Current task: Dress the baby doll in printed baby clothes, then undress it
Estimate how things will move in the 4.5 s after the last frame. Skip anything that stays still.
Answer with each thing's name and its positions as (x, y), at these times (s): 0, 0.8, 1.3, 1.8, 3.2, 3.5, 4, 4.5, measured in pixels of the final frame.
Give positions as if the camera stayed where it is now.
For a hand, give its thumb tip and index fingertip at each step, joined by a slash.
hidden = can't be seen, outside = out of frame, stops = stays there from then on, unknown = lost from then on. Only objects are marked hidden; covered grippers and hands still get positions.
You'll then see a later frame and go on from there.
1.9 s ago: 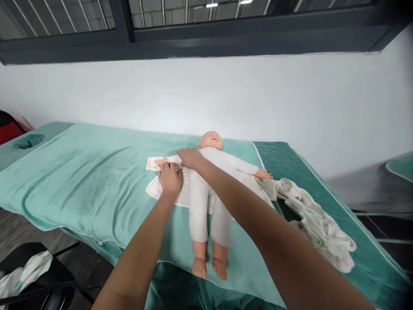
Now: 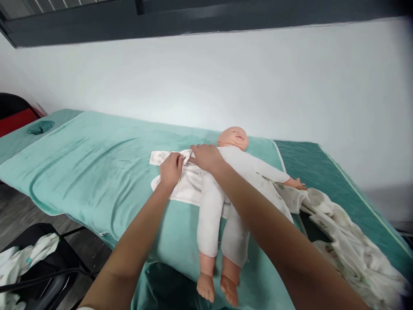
baby doll: (226, 183) (231, 182) (223, 178) (221, 174) (221, 178) (223, 178) stops
printed baby shirt: (189, 184) (191, 180) (187, 181) (188, 177) (207, 160) (210, 179) (212, 174) (251, 187)
left hand: (182, 158)/(182, 159) (180, 162)/(177, 166) (185, 163)/(181, 166) (192, 150)/(191, 155) (232, 174)/(237, 171) (220, 158)/(221, 150) (197, 191)/(201, 191) (222, 164)/(225, 165)
right hand: (189, 157)/(193, 151) (257, 165)/(260, 162) (246, 165)/(248, 156) (239, 162)/(243, 151) (237, 165)/(240, 154) (236, 166)/(239, 153) (237, 166)/(239, 154) (276, 160)/(265, 166)

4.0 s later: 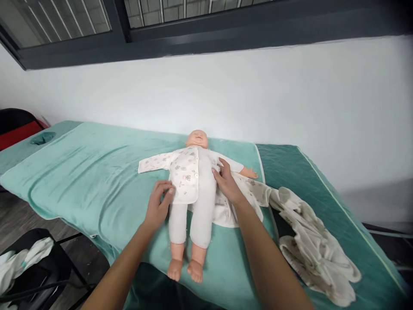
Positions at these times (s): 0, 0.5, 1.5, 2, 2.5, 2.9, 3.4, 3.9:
printed baby shirt: (187, 176) (218, 186) hidden hidden (216, 171) (197, 177) (194, 174) (192, 175)
left hand: (173, 191)/(177, 191) (193, 167)/(197, 167) (225, 166)/(230, 162) (224, 164)/(225, 162) unknown
right hand: (212, 168)/(217, 158) (245, 163)/(239, 169) unknown

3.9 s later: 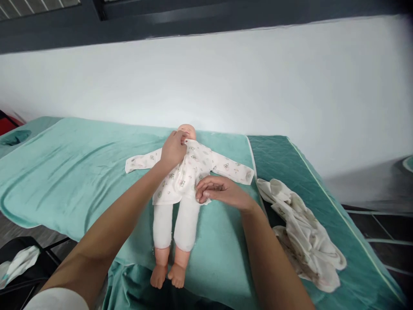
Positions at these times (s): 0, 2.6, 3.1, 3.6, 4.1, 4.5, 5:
printed baby shirt: (183, 172) (194, 160) (188, 159) stops
printed baby pants: (305, 235) (305, 235) (305, 235) (305, 235) (305, 235) (305, 235) (294, 216)
left hand: (181, 145)/(187, 138) (141, 146)/(138, 142) (176, 154)/(178, 148) (183, 163)/(181, 162) (174, 161)/(172, 164) (158, 192)/(161, 185) (154, 246)/(162, 243)
right hand: (203, 193)/(197, 191) (259, 157)/(256, 155) (190, 166)/(190, 153) (192, 168)/(188, 164) (212, 185)/(204, 188) (256, 229)/(254, 215) (300, 253)/(298, 242)

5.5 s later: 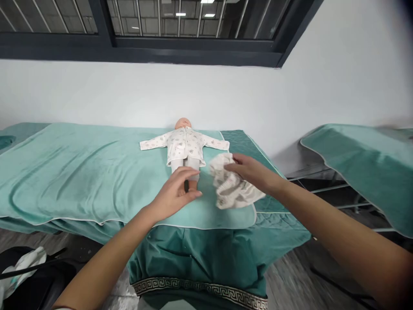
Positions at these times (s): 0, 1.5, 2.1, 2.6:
printed baby pants: (232, 183) (190, 176) (198, 171) (198, 171)
left hand: (199, 192)/(200, 175) (202, 138)/(192, 147) (200, 141)/(198, 146) (206, 157)/(202, 156)
right hand: (225, 166)/(231, 168) (199, 138)/(199, 137) (205, 134)/(210, 142) (207, 130)/(199, 138)

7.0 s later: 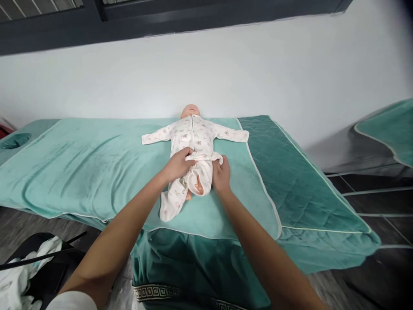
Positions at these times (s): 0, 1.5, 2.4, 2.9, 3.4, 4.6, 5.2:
printed baby pants: (191, 179) (200, 162) (190, 157) (189, 164) (191, 162) (199, 175) (201, 167)
left hand: (196, 161)/(195, 160) (206, 148)/(202, 146) (191, 133)/(195, 138) (196, 136)/(193, 138) (195, 139)/(193, 140) (196, 172)/(195, 174) (201, 144)/(194, 148)
right hand: (214, 158)/(213, 162) (215, 143)/(215, 138) (204, 138)/(208, 152) (188, 149)/(195, 153) (192, 150)/(191, 148) (196, 162)/(195, 162) (201, 157)/(191, 157)

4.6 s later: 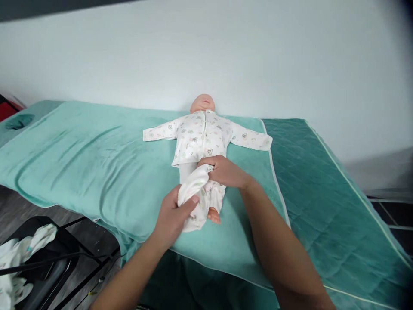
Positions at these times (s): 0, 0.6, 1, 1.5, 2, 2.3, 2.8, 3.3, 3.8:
printed baby pants: (201, 195) (206, 187) (208, 199) (212, 211) (204, 214) (202, 210) (193, 191) (193, 186) (196, 184)
left hand: (198, 194)/(196, 193) (210, 158)/(199, 161) (198, 184)/(191, 193) (201, 223)/(198, 224) (179, 215)/(181, 218) (180, 203)/(178, 208) (174, 169)/(175, 170) (174, 162)/(178, 157) (173, 166)/(172, 163)
right hand: (200, 176)/(199, 175) (208, 174)/(195, 167) (204, 177)/(201, 177) (210, 186)/(198, 185) (198, 190)/(197, 191) (196, 189)/(199, 190) (198, 175)/(200, 178) (192, 185)/(190, 166) (200, 166)/(197, 163)

